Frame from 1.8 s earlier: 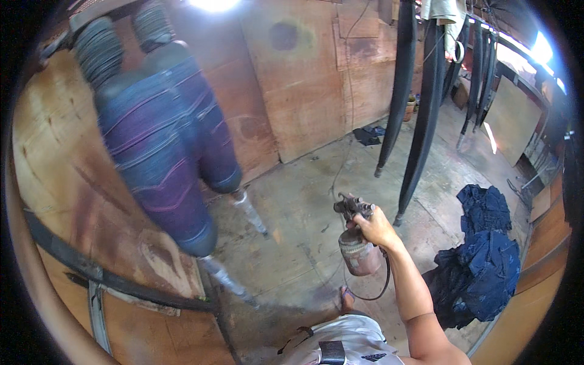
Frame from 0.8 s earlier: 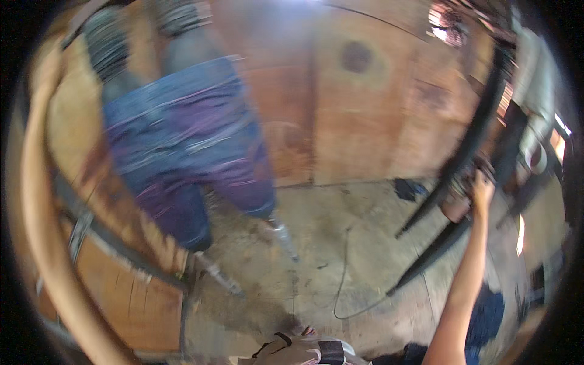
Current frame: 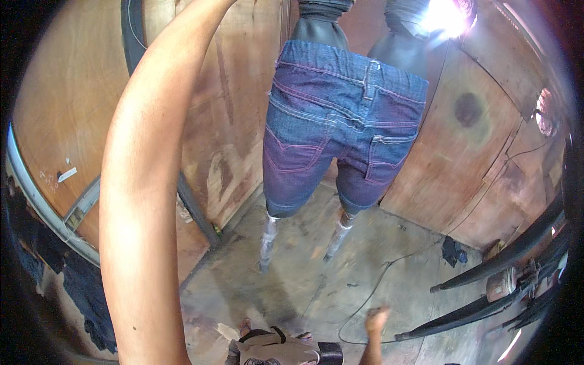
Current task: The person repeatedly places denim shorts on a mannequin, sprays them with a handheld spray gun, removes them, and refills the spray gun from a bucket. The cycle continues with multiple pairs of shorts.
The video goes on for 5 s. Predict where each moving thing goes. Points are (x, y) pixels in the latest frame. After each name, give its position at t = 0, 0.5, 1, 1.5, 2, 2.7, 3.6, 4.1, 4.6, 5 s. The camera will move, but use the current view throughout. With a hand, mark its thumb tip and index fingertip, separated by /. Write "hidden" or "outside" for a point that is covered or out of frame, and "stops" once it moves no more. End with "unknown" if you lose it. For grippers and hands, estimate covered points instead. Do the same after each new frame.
purple-tinted denim shorts: (339, 128) (339, 128) (349, 125) (343, 135) (361, 135) (347, 155) (275, 334) outside (78, 299) (103, 277)
black inflatable mannequin legs: (338, 137) (299, 128) (311, 149) stops
left hand: outside outside (266, 175)/(281, 181) (264, 161)/(262, 173) (270, 157)/(272, 170) (277, 186)/(276, 192) (242, 332)/(243, 338) outside (72, 307)/(78, 307) (126, 349)/(130, 351)
right hand: (370, 314)/(380, 306) (356, 266)/(361, 259) (379, 190)/(378, 186) (397, 185)/(393, 186) (400, 192)/(394, 191) (361, 223)/(360, 223) (276, 343)/(286, 344) outside (98, 292)/(104, 292) (167, 342)/(172, 336)

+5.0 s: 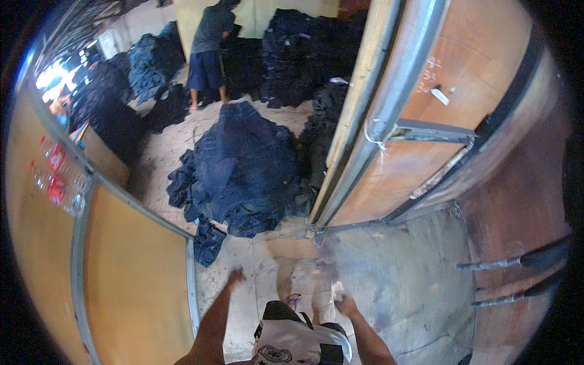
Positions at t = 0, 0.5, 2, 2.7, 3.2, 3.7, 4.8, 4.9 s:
blue denim shorts with ripped patches: hidden hidden hidden outside (412, 355) (412, 343) (470, 314) (468, 312)
left hand: (244, 265)/(243, 267) (293, 266)/(287, 268) outside outside (406, 360)/(398, 354) (422, 352)/(409, 349) (479, 290)/(473, 285) (474, 289)/(468, 286)
right hand: (334, 301)/(339, 295) outside unknown

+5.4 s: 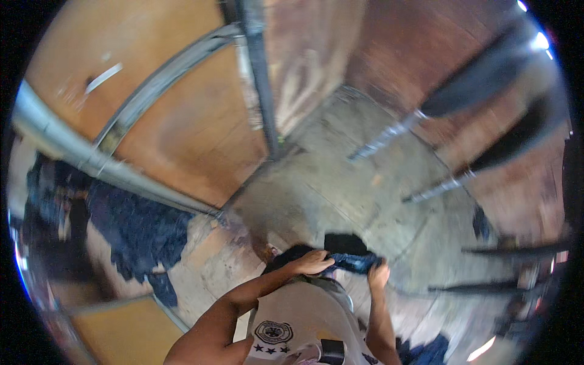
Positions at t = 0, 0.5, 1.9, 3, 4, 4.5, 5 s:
blue denim shorts with ripped patches: (338, 256) (323, 283) (318, 285) (348, 251) (386, 208) (432, 226) (510, 139)
left hand: (332, 262)/(324, 260) (327, 292)/(321, 290) (304, 279)/(293, 276) (348, 235)/(338, 235) (368, 157)/(358, 169) (418, 174)/(409, 188) (515, 39)/(506, 45)
right hand: (373, 265)/(381, 260) (363, 280)/(367, 276) (340, 292)/(347, 294) (365, 257)/(363, 261) (431, 221)/(424, 223) (476, 228)/(467, 233) unknown

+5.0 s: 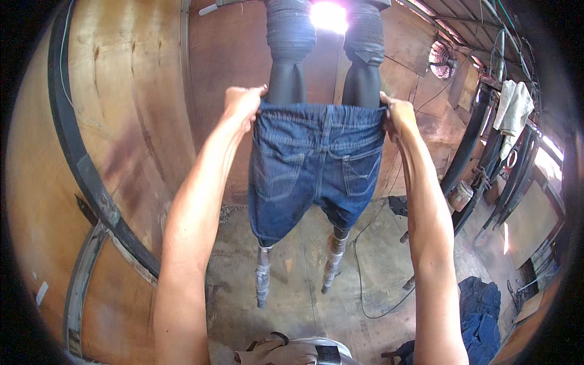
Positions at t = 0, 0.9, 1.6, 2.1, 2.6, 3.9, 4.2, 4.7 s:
blue denim shorts with ripped patches: (315, 164) (297, 149) (318, 167) stops
black inflatable mannequin legs: (315, 164) (315, 164) (315, 164) (315, 164) (315, 164) (322, 181) (292, 190) (323, 214)
left hand: (265, 89)/(258, 105) (261, 179)/(234, 160) outside (342, 71)/(330, 61) (383, 102)/(355, 110) (352, 101)/(349, 90) (336, 95)/(329, 80) (519, 160)/(515, 111)
right hand: (383, 98)/(382, 109) (340, 181)/(351, 169) outside unknown

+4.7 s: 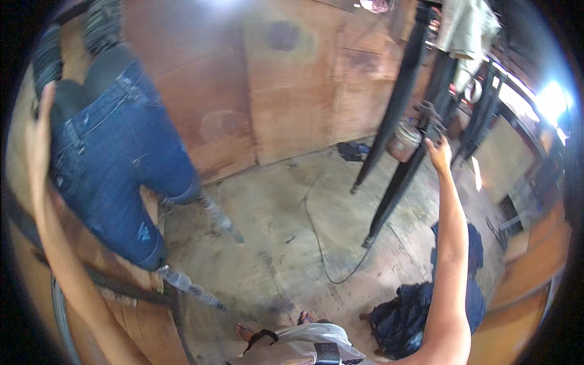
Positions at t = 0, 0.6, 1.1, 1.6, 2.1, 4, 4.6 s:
metal spray gun with cup: (410, 136) (401, 132) (415, 201) (305, 245) (292, 232) (288, 304) (283, 236)
black inflatable mannequin legs: (126, 169) (149, 168) (147, 150) (143, 135) (154, 132) (151, 160) (140, 132)
right hand: (427, 140)/(441, 135) (410, 111)/(404, 114) (428, 175)/(422, 177) (314, 328)/(306, 302) (259, 240)/(268, 236) (230, 350)/(216, 323) (226, 269)/(228, 244)

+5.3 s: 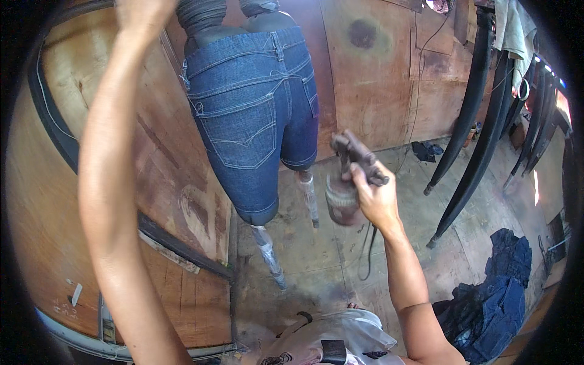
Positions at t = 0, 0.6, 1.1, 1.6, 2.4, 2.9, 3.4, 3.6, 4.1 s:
metal spray gun with cup: (348, 184) (339, 225) (307, 255) (305, 257) (428, 212) (377, 192) (285, 219) (351, 273) (524, 235)
black inflatable mannequin legs: (255, 119) (251, 124) (240, 131) (242, 133) (283, 115) (244, 112) (220, 122) (276, 126) (489, 172)
left hand: outside outside outside outside/(105, 1) outside outside outside unknown
right hand: (355, 170)/(354, 144) (346, 206)/(341, 185) (307, 229)/(306, 209) (302, 233)/(300, 210) (453, 175)/(435, 183) (396, 123)/(376, 121) (286, 187)/(280, 137) (355, 257)/(362, 223) (527, 241)/(532, 226)

